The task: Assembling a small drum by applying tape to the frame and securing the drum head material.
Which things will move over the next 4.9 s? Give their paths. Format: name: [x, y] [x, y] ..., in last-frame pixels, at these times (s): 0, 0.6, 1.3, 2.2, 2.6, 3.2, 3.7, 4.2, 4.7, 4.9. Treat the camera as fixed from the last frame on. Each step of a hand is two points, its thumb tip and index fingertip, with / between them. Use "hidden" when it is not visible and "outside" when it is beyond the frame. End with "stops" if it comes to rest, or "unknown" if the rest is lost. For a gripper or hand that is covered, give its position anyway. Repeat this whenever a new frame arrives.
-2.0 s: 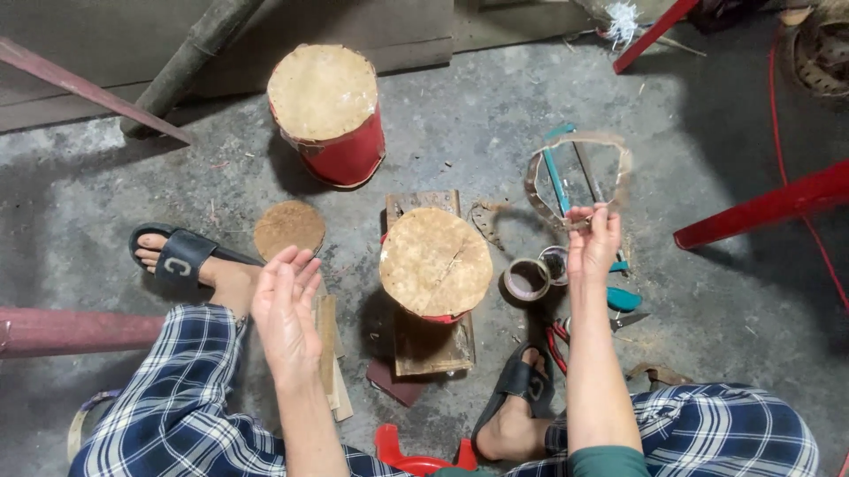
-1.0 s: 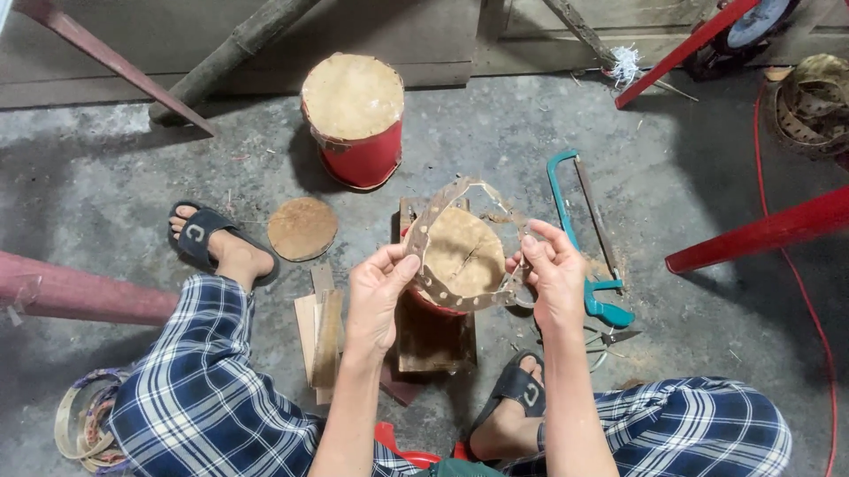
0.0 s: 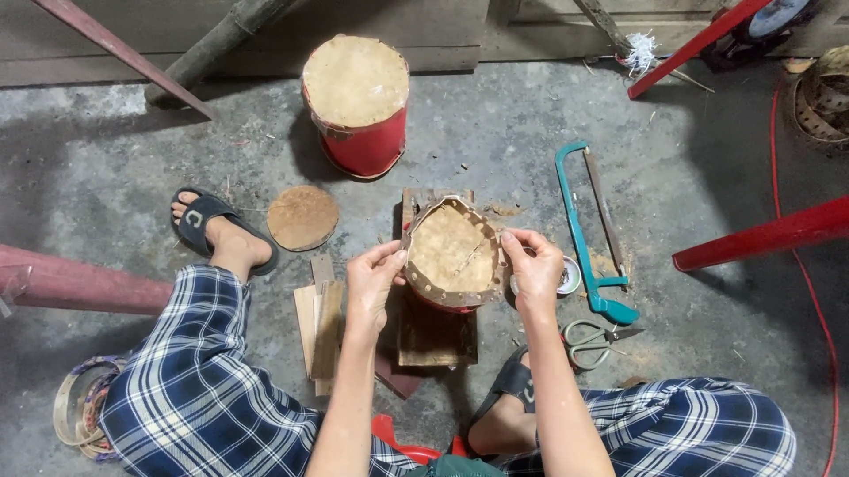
left hand: [405, 252]/[397, 241] [406, 253]/[398, 244] [404, 253]/[396, 244] [421, 218]/[408, 209] [443, 212]/[438, 199] [445, 205]/[447, 197] [445, 202]/[445, 199] [444, 202]/[443, 202] [447, 201]/[445, 197] [442, 201]/[437, 200]

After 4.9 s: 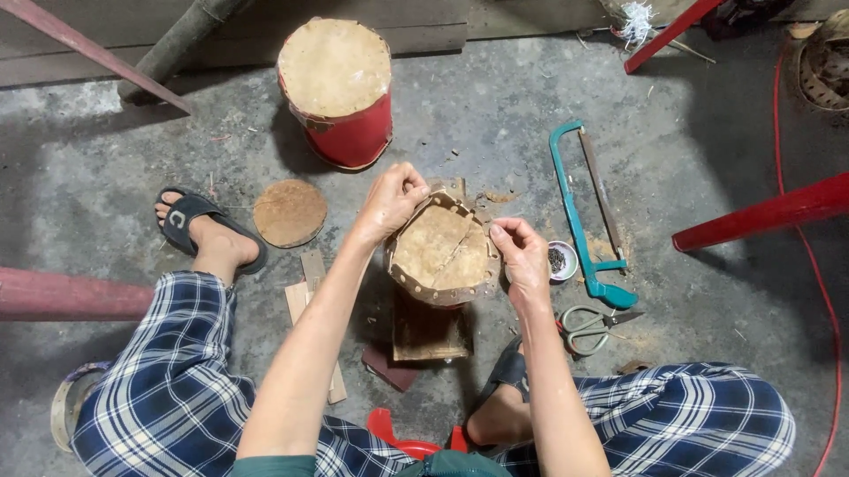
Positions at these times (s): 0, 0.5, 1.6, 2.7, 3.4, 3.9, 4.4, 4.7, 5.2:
perforated brown hide ring: [443, 248] [443, 248] [439, 237] [531, 277] [509, 306] [477, 291] [436, 249] stops
left hand: [427, 192]/[422, 190] [432, 192]/[424, 192] [415, 192]/[423, 181] [533, 272]/[540, 260] [519, 287]/[513, 282] [474, 233]/[480, 214] [388, 194]/[402, 213] [411, 213]/[406, 220] [407, 203]/[405, 211]
right hand: [490, 226]/[494, 221] [479, 206]/[482, 203] [460, 203]/[457, 203] [553, 268]/[551, 260] [525, 280]/[532, 250] [507, 227]/[506, 228] [435, 191]/[436, 192] stops

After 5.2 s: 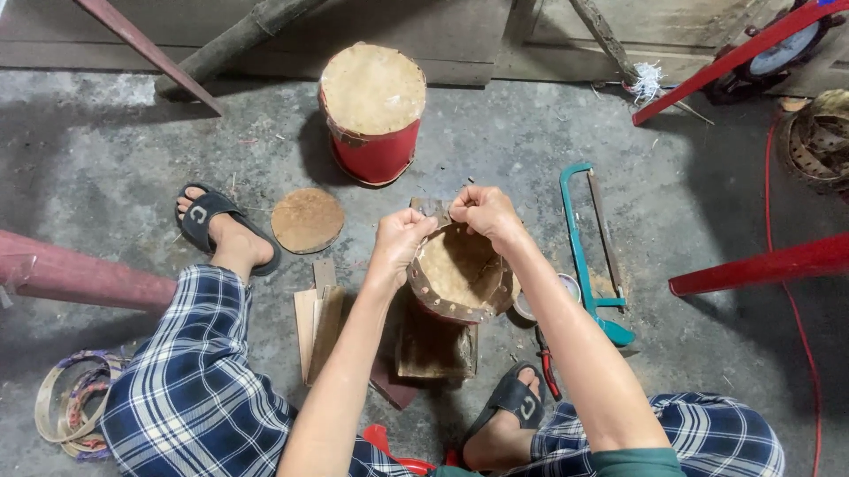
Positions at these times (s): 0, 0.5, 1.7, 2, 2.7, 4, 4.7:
left hand: [434, 220]/[431, 228] [432, 230]/[428, 233] [425, 233]/[426, 240] [422, 235]/[424, 242] [421, 236]/[423, 243] [420, 228]/[415, 226] [397, 263]/[396, 255]
right hand: [454, 216]/[454, 213] [450, 219]/[452, 213] [453, 210]/[456, 215] [449, 214]/[452, 215] [445, 218]/[450, 215] [497, 266]/[508, 265] [500, 264]/[507, 269]

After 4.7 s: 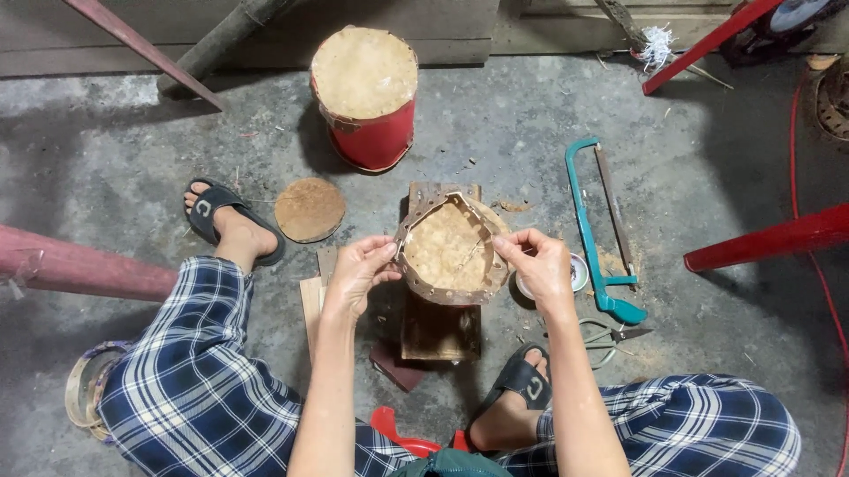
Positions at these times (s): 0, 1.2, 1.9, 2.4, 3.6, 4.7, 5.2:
left hand: [394, 246]/[393, 239] [472, 293]/[478, 283] [475, 298]/[478, 281] [485, 295]/[486, 280] [483, 292]/[479, 294] stops
right hand: [495, 242]/[504, 247] [499, 240]/[504, 244] [501, 241]/[503, 246] [492, 253]/[502, 257] [489, 275]/[498, 281] stops

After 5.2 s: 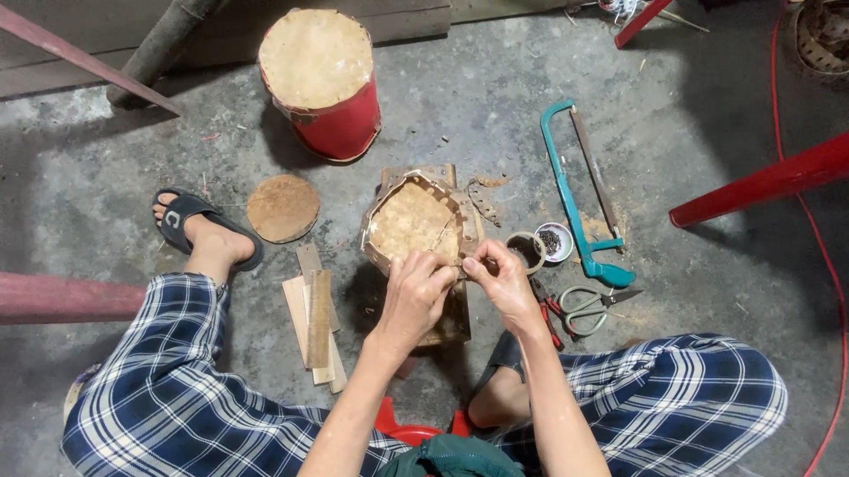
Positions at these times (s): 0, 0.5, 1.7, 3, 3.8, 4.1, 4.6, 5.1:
red-handled pliers: [547, 311] [547, 311] [547, 311] hidden [541, 307] [494, 302] [492, 292] [491, 287]
right hand: [462, 259]/[471, 269] [464, 256]/[471, 268] [600, 292]/[607, 279] [616, 274]/[603, 261] [524, 343]/[535, 285] [499, 334]/[510, 289] [493, 322]/[497, 278] [498, 319]/[499, 274]

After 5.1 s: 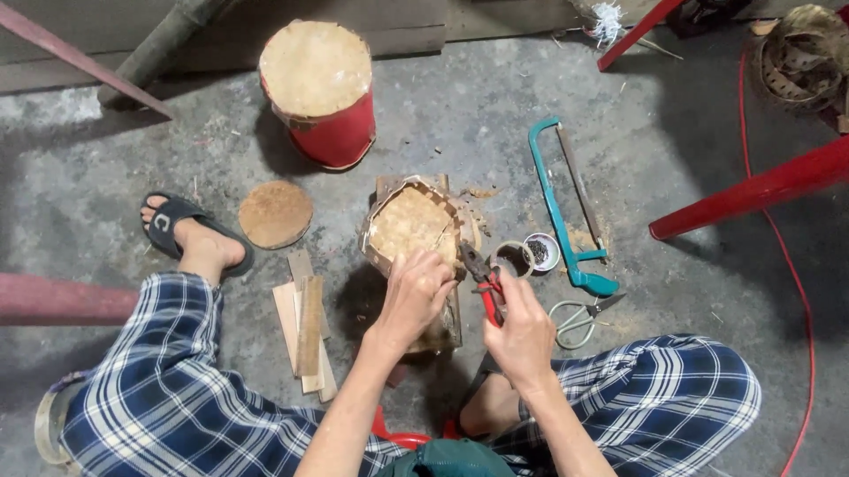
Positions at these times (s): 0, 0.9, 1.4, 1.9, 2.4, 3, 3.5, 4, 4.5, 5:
red-handled pliers: [486, 285] [492, 256] [488, 255] [490, 257] [490, 258] [492, 256] [493, 256] [491, 258] [493, 258] [506, 255]
left hand: [456, 285]/[447, 288] [458, 287]/[447, 289] [459, 284]/[448, 286] [463, 285]/[453, 283] [386, 216]/[377, 201] [392, 211]/[389, 198] [397, 206]/[387, 191] [400, 210]/[388, 188] [469, 276]/[466, 266] [470, 281]/[468, 269]
right hand: [493, 315]/[495, 271] [466, 262]/[478, 261] [460, 255]/[474, 260] [465, 252]/[475, 259] [467, 259]/[479, 262] [468, 260]/[480, 265] [469, 257]/[480, 263] [468, 260]/[479, 266] [470, 257]/[481, 261] [486, 258]/[493, 259]

